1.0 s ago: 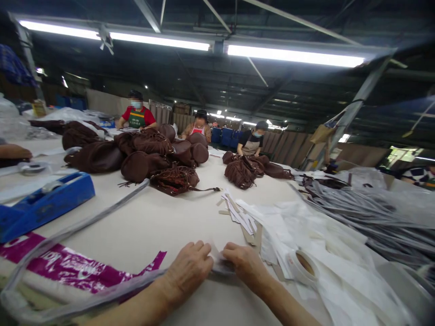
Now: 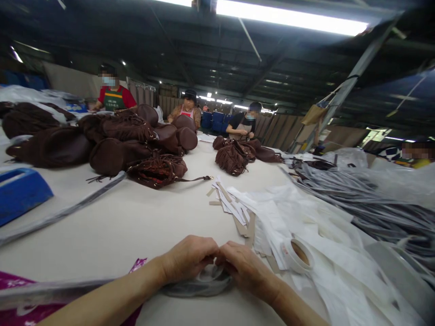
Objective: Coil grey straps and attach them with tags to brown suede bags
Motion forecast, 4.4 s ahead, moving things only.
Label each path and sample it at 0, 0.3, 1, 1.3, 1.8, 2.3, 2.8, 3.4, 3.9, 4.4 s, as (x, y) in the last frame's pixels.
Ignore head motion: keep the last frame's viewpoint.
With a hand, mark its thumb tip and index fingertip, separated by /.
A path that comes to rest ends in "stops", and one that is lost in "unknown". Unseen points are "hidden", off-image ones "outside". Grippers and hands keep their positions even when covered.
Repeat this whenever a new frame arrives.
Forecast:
grey plastic-sleeved strap: (41, 292) (46, 286) outside outside outside outside outside outside (6, 305) (31, 306)
left hand: (212, 260)/(215, 265) (218, 274)/(216, 283) (215, 266)/(220, 266) (216, 266)/(220, 269) (211, 283)/(217, 277) (182, 298)/(184, 303) (201, 261)/(197, 266) (199, 258)/(199, 264) (212, 295)/(215, 291) (212, 282)/(228, 291)
right hand: (225, 263)/(219, 267) (228, 266)/(224, 267) (241, 263)/(230, 260) (230, 270)/(223, 269) (225, 272)/(220, 274) (239, 274)/(237, 286) (228, 293)/(234, 311) (227, 302)/(228, 306) (238, 291)/(239, 302) (251, 320)/(245, 314)

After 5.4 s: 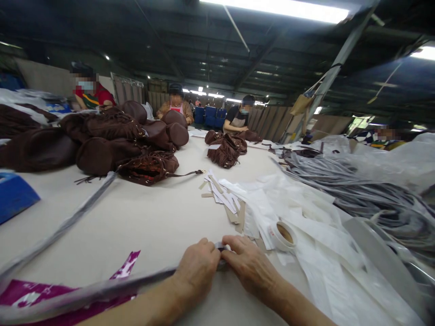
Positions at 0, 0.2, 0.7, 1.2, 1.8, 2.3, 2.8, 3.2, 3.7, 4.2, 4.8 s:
grey plastic-sleeved strap: (20, 313) (12, 320) (5, 303) (13, 299) (35, 286) (57, 271) (78, 273) (90, 265) (104, 260) (128, 259) (146, 254)
left hand: (212, 265)/(215, 266) (216, 275)/(218, 272) (213, 267)/(220, 270) (208, 267)/(219, 259) (206, 259)/(218, 252) (212, 263)/(219, 264) (216, 270)/(226, 259) (220, 257)/(225, 255) (215, 263)/(225, 260) (216, 260)/(226, 256) (216, 264)/(227, 254)
right hand: (224, 259)/(223, 265) (224, 267)/(224, 271) (222, 263)/(221, 269) (228, 263)/(218, 259) (224, 263)/(223, 266) (224, 268)/(220, 270) (223, 264)/(216, 264) stops

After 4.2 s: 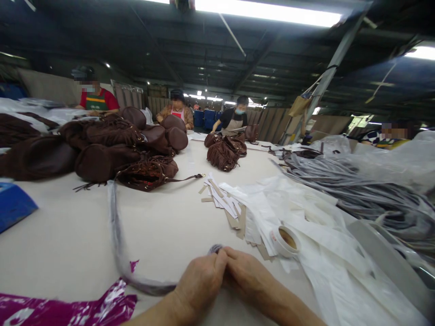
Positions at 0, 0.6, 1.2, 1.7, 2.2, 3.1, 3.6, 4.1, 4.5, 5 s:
grey plastic-sleeved strap: (125, 270) (144, 264) (154, 258) (170, 265) (214, 252) (211, 250) (216, 258) stops
left hand: (216, 268)/(226, 263) (216, 273)/(227, 261) (216, 280)/(219, 270) (216, 273)/(220, 272) (211, 271)/(216, 269) (207, 272)/(213, 274) (211, 279)/(210, 278) (213, 281)/(217, 278) (213, 280)/(218, 280) (201, 265)/(210, 262)
right hand: (224, 270)/(219, 273) (222, 270)/(218, 275) (221, 274)/(221, 279) (231, 272)/(213, 257) (228, 271)/(220, 271) (219, 269)/(218, 278) (223, 279)/(221, 285) (223, 279)/(221, 282) (219, 274)/(214, 274) (226, 263)/(220, 272)

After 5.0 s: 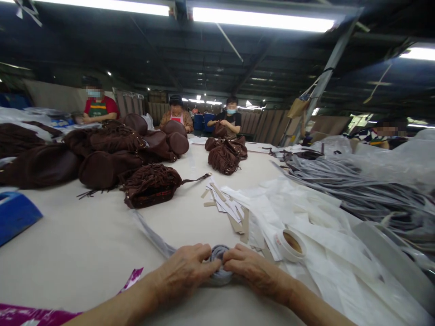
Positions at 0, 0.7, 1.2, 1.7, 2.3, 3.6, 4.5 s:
grey plastic-sleeved strap: (220, 263) (221, 264) (210, 255) (212, 256) (211, 258) (206, 248) (191, 246)
brown fringed suede bag: (151, 185) (154, 186) (151, 188) (152, 188) (149, 191) (153, 192) (149, 196)
left hand: (207, 272)/(216, 269) (224, 285)/(221, 283) (218, 281)/(222, 281) (211, 272)/(208, 273) (193, 264)/(206, 262) (213, 274)/(209, 263) (179, 254)/(188, 245)
right hand: (232, 269)/(226, 279) (228, 280)/(224, 287) (218, 282)/(216, 282) (220, 275)/(217, 278) (222, 276)/(222, 279) (210, 269)/(207, 271) (201, 256)/(202, 261)

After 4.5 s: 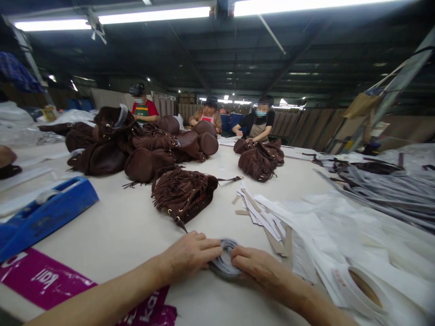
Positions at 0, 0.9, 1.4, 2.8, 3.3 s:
grey plastic-sleeved strap: (226, 257) (228, 253) (222, 253) (216, 259) (221, 302)
brown fringed suede bag: (184, 195) (184, 198) (185, 200) (187, 204) (187, 209)
left hand: (214, 263)/(223, 255) (222, 266)/(221, 269) (203, 256)/(212, 250) (185, 272)/(200, 263) (214, 310)/(222, 266)
right hand: (238, 272)/(239, 278) (241, 268)/(231, 272) (234, 265)/(237, 274) (229, 267)/(237, 274) (226, 284)/(229, 301)

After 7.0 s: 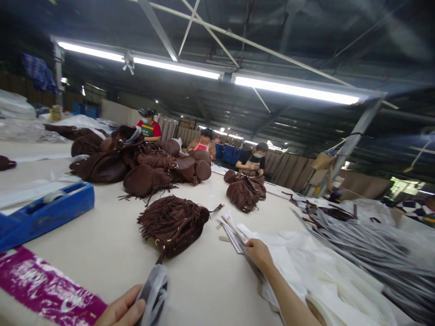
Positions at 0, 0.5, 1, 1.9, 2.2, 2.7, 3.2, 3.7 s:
grey plastic-sleeved strap: hidden hidden hidden (159, 301) (159, 301) (160, 297) (146, 297) (147, 297)
white and brown cardboard strip: hidden hidden (225, 266) (227, 269) (227, 268) (229, 241) outside (146, 311)
right hand: (250, 249)/(244, 249) (244, 247)/(246, 252) (236, 272)/(232, 276) (234, 273)/(231, 276) (236, 270)/(229, 273) (234, 254)/(231, 258) outside (144, 309)/(143, 318)

